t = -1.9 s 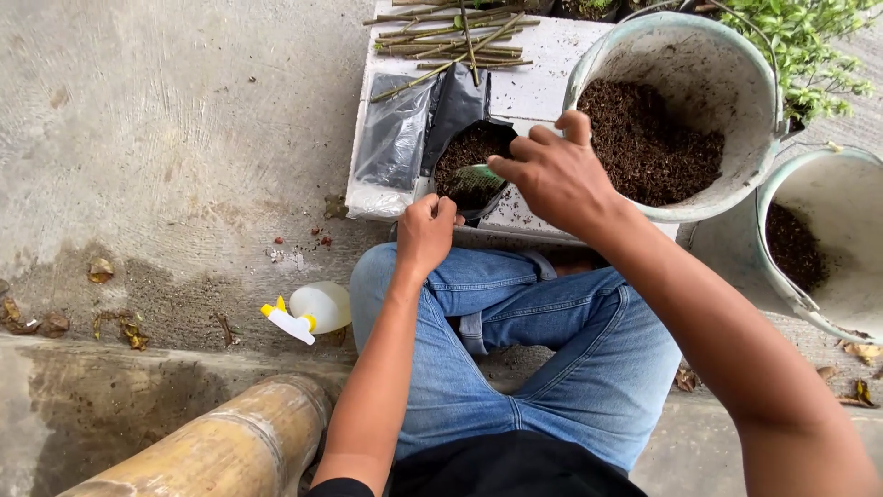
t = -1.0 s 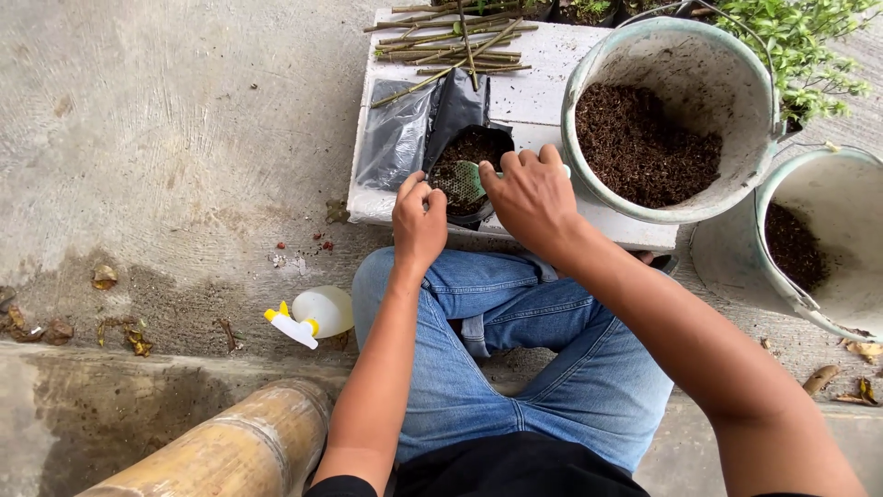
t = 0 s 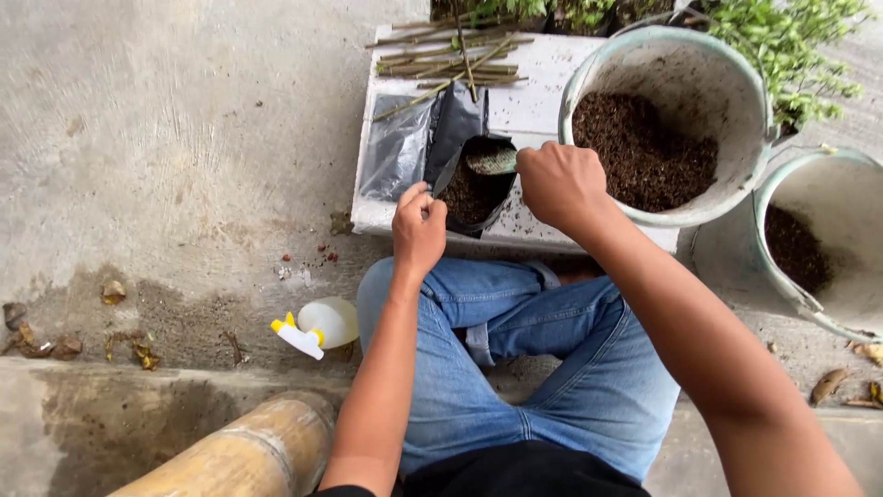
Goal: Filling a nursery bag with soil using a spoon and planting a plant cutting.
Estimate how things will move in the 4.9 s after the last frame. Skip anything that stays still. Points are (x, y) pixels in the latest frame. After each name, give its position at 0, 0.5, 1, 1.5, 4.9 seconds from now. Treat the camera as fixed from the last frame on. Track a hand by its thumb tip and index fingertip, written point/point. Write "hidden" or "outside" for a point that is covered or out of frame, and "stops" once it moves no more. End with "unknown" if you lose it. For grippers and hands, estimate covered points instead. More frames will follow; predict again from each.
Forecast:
green plastic spoon: (504, 162) (496, 151) (502, 162) (488, 167) (647, 129)
left hand: (437, 202)/(437, 222) (445, 198)/(438, 221) (446, 182)/(436, 200) (442, 180)/(444, 198) unknown
right hand: (543, 173)/(540, 178) (543, 164)/(523, 149) (549, 170)/(527, 161) (530, 169)/(506, 157) (656, 152)/(663, 123)

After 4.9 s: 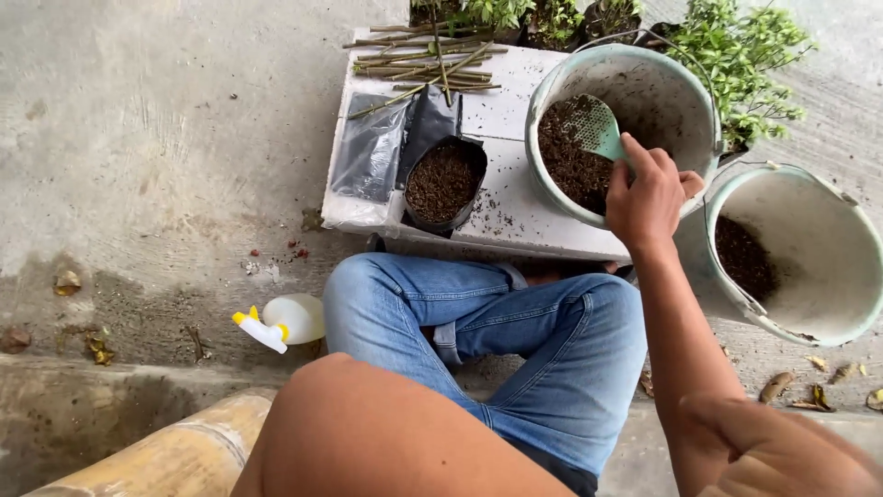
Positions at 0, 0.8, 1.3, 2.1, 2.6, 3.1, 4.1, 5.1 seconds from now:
green plastic spoon: (608, 141) (678, 131) (623, 155) (646, 142) (574, 148) (470, 156) (484, 168) (472, 161)
right hand: (616, 163)/(623, 136) (704, 136)/(696, 127) (651, 166)/(642, 159) (663, 153)/(654, 142) (595, 165)/(587, 146) (504, 168)/(488, 155) (523, 184)/(505, 165) (511, 181)/(494, 162)

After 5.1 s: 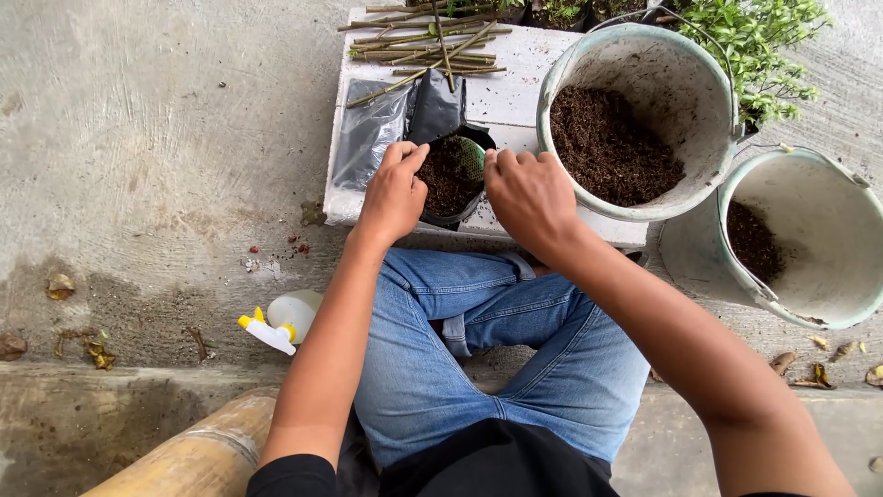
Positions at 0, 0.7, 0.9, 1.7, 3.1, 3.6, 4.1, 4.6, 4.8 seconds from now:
green plastic spoon: (476, 157) (464, 177) (473, 171) (465, 176) (486, 157) (483, 137) (480, 136) (483, 148) (596, 106)
left hand: (411, 182)/(425, 149) (411, 184)/(425, 147) (412, 185)/(425, 148) (413, 185)/(420, 146) (457, 224)/(457, 219) (454, 222)/(447, 204) (447, 222)/(447, 218) (446, 211)/(438, 209) (415, 176)/(405, 187)
right hand: (518, 178)/(499, 157) (500, 189)/(482, 169) (510, 186)/(494, 163) (501, 163)/(473, 161) (514, 145)/(512, 151) (516, 132)/(507, 123) (513, 141)/(505, 121) (525, 150)/(502, 134) (623, 111)/(607, 98)

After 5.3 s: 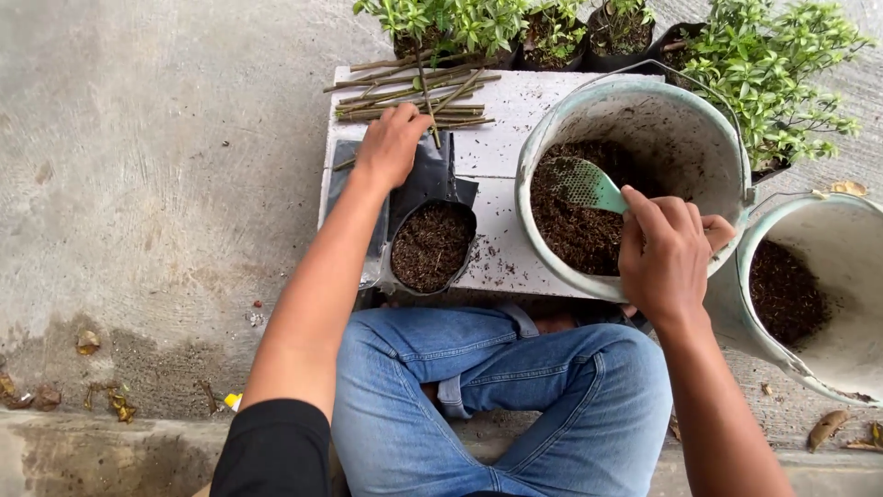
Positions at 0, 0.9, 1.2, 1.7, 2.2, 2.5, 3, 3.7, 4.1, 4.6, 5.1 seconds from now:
plant cutting: (428, 102) (448, 96) (377, 158) (404, 286) (412, 285) (414, 291) (418, 264) (420, 267) (431, 253) (447, 267) (423, 264)
left hand: (408, 137)/(426, 124) (429, 68)/(431, 76) (339, 115)/(350, 105) (384, 247)/(393, 244) (387, 239)/(399, 237) (400, 258)/(397, 258) (408, 222)/(384, 239) (392, 234)/(395, 242) (430, 211)/(399, 227) (452, 217)/(422, 233) (408, 223)/(379, 234)
right hand: (634, 215)/(627, 191) (635, 205)/(631, 183) (642, 209)/(638, 185) (642, 211)/(642, 192) stops

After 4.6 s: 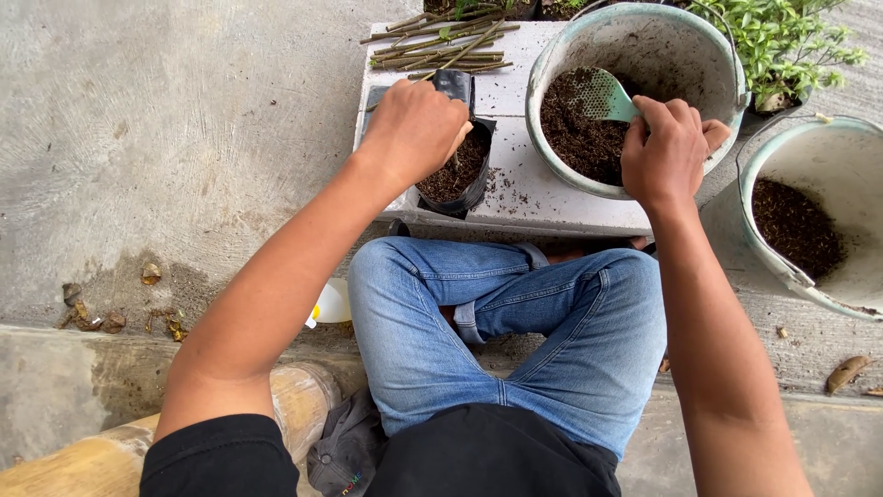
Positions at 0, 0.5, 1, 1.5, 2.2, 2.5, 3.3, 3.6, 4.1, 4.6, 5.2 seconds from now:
green plastic spoon: (621, 101) (621, 102) (623, 102) (623, 101) (481, 134) (462, 140) (483, 154) (472, 130) (463, 130) (469, 133) (479, 132)
plant cutting: (455, 152) (434, 146) (441, 151) (450, 155) (436, 150) (434, 150) (430, 151) (421, 134) hidden hidden hidden
left hand: (462, 115)/(435, 130) (423, 118)/(398, 127) (436, 125)/(414, 136) (451, 127)/(432, 135) (423, 117)/(407, 120) (424, 120)/(415, 123) (415, 111)/(410, 111) (416, 108)/(413, 112) (436, 121)/(437, 125) (437, 120)/(437, 128) (433, 118)/(430, 124)
right hand: (640, 120)/(638, 101) (640, 122)/(639, 103) (642, 120)/(641, 102) (646, 121)/(644, 102) (520, 139)/(530, 143) (494, 146)/(502, 152) (510, 148)/(515, 157) (508, 125)/(501, 134) (479, 115)/(462, 118) (501, 133)/(489, 126) (506, 124)/(498, 122)

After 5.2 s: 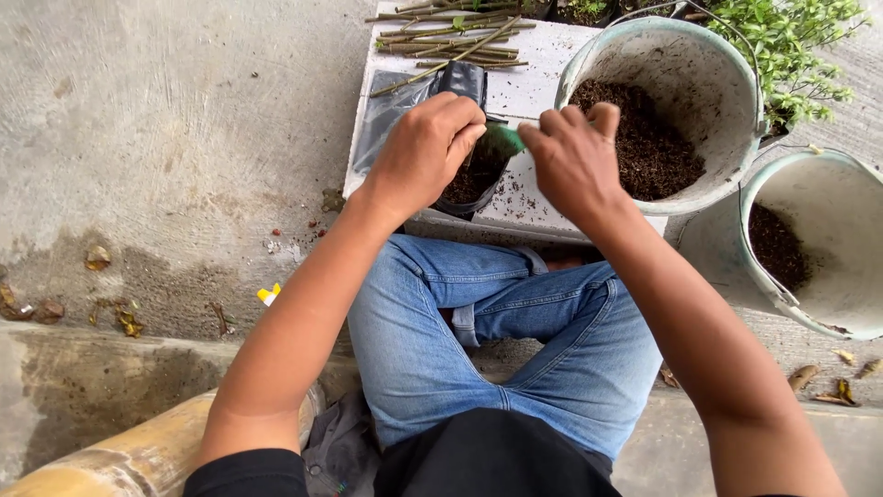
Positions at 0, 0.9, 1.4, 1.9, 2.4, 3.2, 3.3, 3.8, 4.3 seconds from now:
green plastic spoon: (509, 139) (472, 172) (477, 173) (698, 134) (673, 169) (681, 146) (684, 148) (690, 153) (692, 149)
left hand: (478, 124)/(475, 130) (487, 106)/(480, 114) (490, 111)/(482, 119) (483, 116)/(478, 122) (477, 112)/(476, 118) (473, 116)/(472, 122) (471, 117)/(471, 123) (468, 118)/(467, 123) (466, 123)/(466, 127)
right hand: (539, 134)/(529, 131) (508, 199)/(488, 165) (511, 199)/(493, 166) (732, 141)/(715, 122) (710, 175)/(706, 190) (695, 158)/(692, 144) (698, 159)/(695, 145) (706, 171)/(703, 148) (708, 173)/(703, 145)

